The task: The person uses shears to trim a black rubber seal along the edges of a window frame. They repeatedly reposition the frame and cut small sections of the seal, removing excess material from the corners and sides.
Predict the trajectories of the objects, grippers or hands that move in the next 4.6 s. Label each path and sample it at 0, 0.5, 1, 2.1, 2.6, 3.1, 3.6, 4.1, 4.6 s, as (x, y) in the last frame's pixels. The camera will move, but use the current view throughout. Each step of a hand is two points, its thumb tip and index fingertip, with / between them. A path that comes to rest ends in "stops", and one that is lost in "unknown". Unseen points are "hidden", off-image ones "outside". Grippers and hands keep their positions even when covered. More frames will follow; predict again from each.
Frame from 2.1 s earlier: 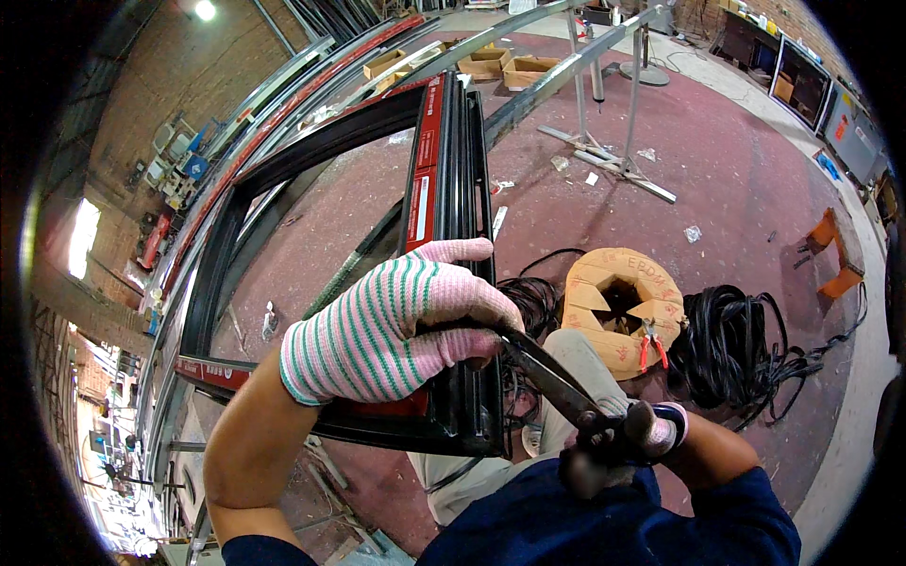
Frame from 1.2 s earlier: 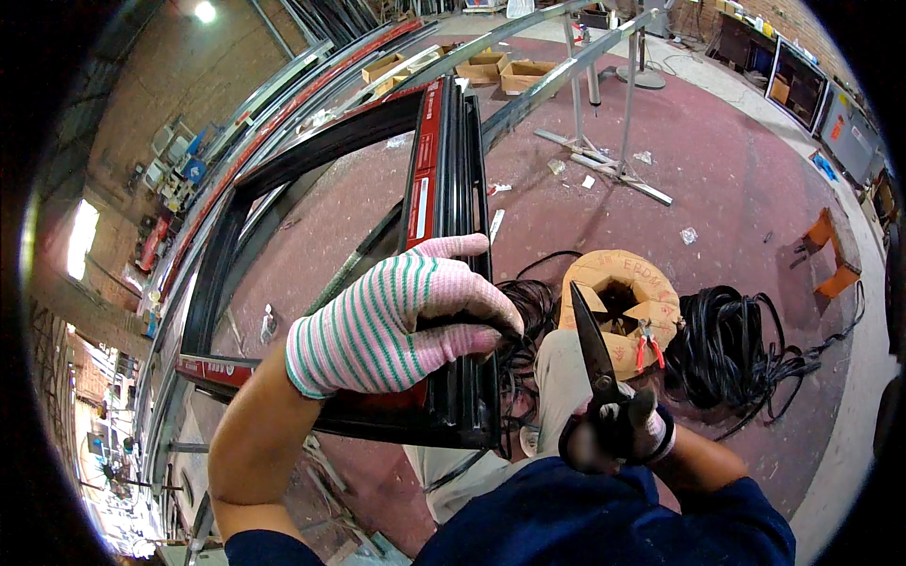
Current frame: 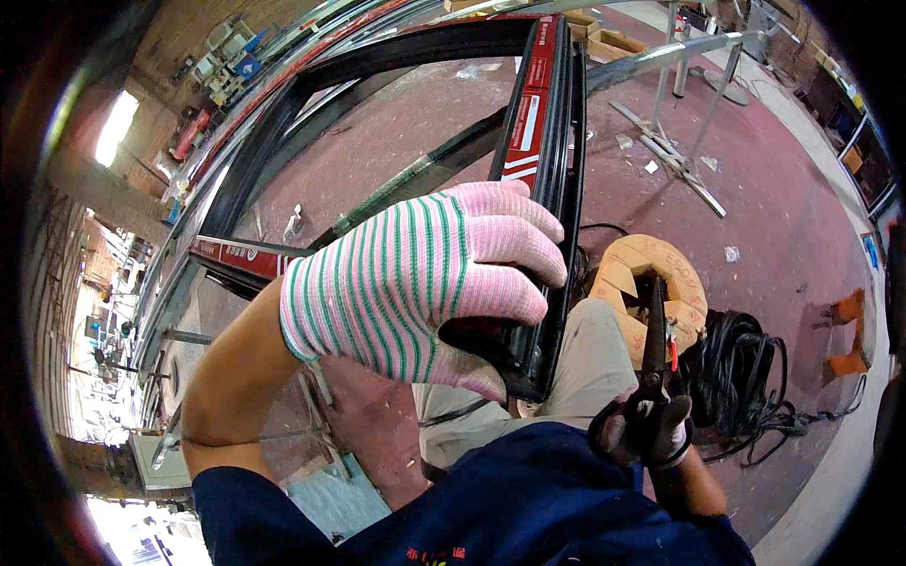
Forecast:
black window frame with red tape: (403, 187) (400, 193) (374, 205) (408, 195) (407, 199) (417, 198) (397, 197) (386, 202) (384, 208)
left hand: (500, 398)/(550, 317) (507, 373)/(532, 323) (501, 385)/(533, 322) (508, 232)/(448, 198) (490, 270)/(453, 180) (500, 277)/(473, 166) (491, 289)/(461, 185) (501, 309)/(469, 213) (479, 315)/(472, 200)
right hand: (696, 402)/(601, 433) (685, 403)/(599, 427) (687, 414)/(608, 442) (711, 395)/(616, 423) (709, 392)/(619, 437) (709, 395)/(620, 443) (704, 392)/(620, 441) (689, 390)/(609, 419) (687, 390)/(603, 423)

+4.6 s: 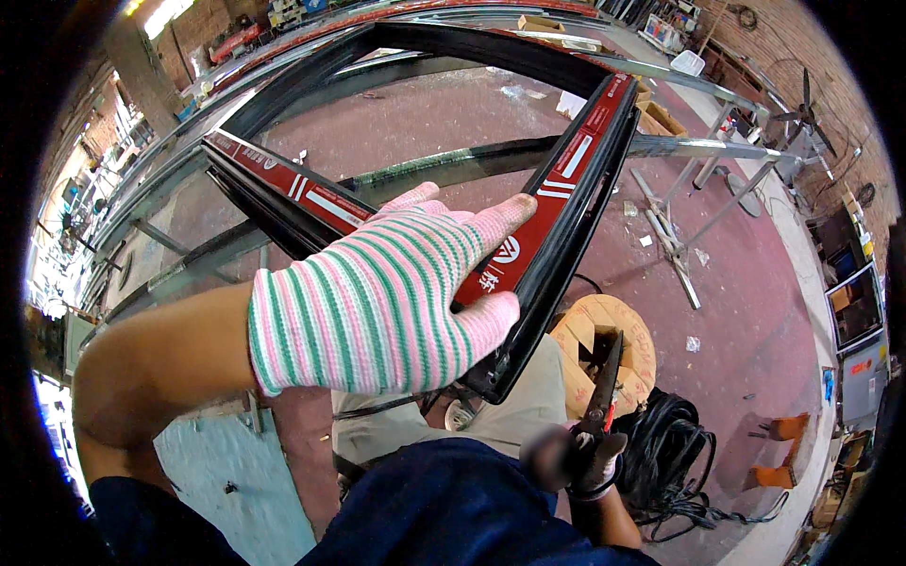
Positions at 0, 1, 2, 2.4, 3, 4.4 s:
large black metal shears: (597, 410) (593, 415) (573, 427) (570, 424) (571, 421) (588, 372)
black window frame with red tape: (430, 175) (423, 178) (393, 163) (391, 167) (394, 171) (427, 179)
left hand: (483, 306)/(509, 202) (477, 312)/(516, 201) (485, 292)/(527, 198) (488, 294)/(528, 194) (488, 284)/(530, 189) (290, 248)/(280, 163)
right hand: (631, 440)/(541, 452) (627, 439)/(540, 459) (607, 446)/(514, 474) (608, 437)/(519, 470) (606, 435)/(523, 470) (514, 389)/(514, 391)

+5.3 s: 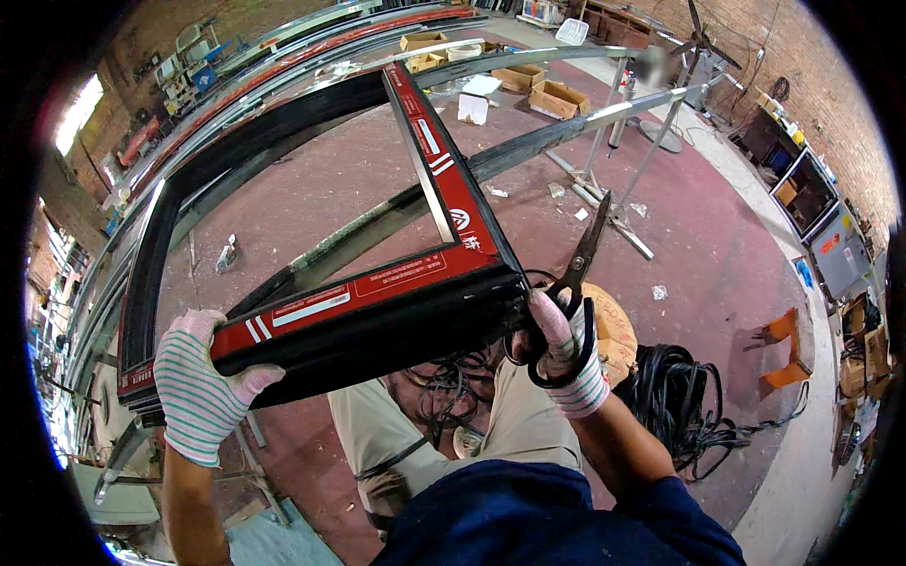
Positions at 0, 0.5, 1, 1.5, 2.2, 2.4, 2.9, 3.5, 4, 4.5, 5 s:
large black metal shears: (572, 280) (588, 330) (545, 388) (453, 426) (515, 401) (530, 388) (498, 419) (502, 453) (515, 458) (520, 463) (512, 470)
black window frame with red tape: (323, 238) (349, 290) stops
long black rubber seal strip: (394, 458) (404, 458) (409, 465) (460, 456) (409, 471) (393, 462) (445, 448) (449, 437) (462, 440) stops
left hand: (277, 372)/(216, 327) (383, 482)/(374, 468) (373, 491)/(361, 483) (435, 479)/(422, 468) (293, 494)/(290, 491) (256, 490)/(256, 484) (283, 462)/(292, 449) (415, 448)/(417, 440) (433, 446)/(438, 445) (434, 452)/(438, 451) (428, 456)/(432, 453)
right hand: (535, 294)/(525, 314) (562, 333)/(546, 346) (523, 400)/(524, 408) (443, 472)/(446, 466) (498, 437)/(500, 428) (510, 425)/(512, 417) (487, 444)/(489, 435) (498, 481)/(508, 469) (514, 482)/(529, 470) (520, 490)/(538, 475) (513, 498)/(529, 484)

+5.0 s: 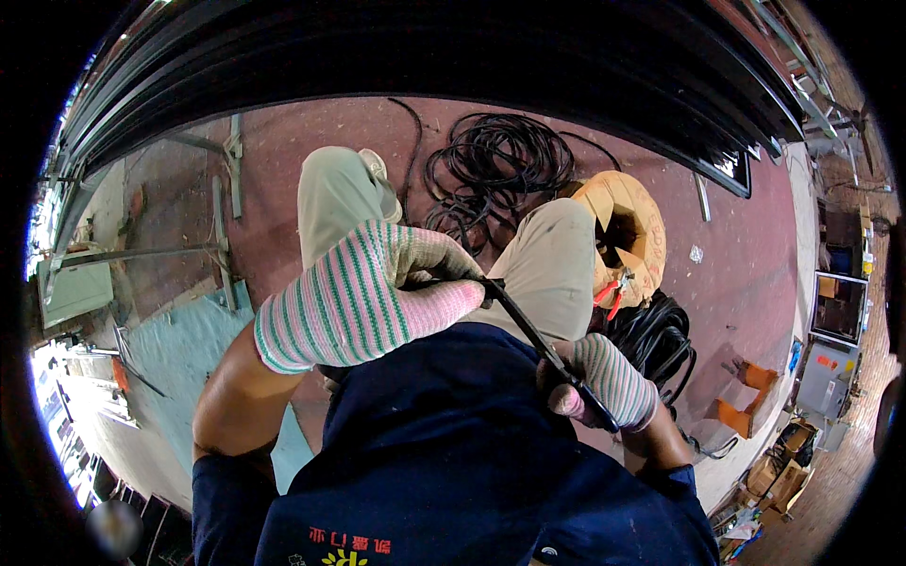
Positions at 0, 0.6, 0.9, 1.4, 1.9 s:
large black metal shears: (553, 361) (541, 364) (550, 354) (552, 380) (550, 381)
long black rubber seal strip: (456, 283) (453, 283) (462, 286) (452, 312) (450, 316)
left hand: (476, 298)/(477, 294) (472, 298)/(473, 298) (482, 301)/(480, 299) (489, 338)/(480, 314) (488, 343)/(481, 317)
right hand: (554, 407)/(554, 384) (518, 401)/(539, 392) (551, 392)/(538, 385) (549, 439)/(550, 382) (547, 441)/(548, 386)

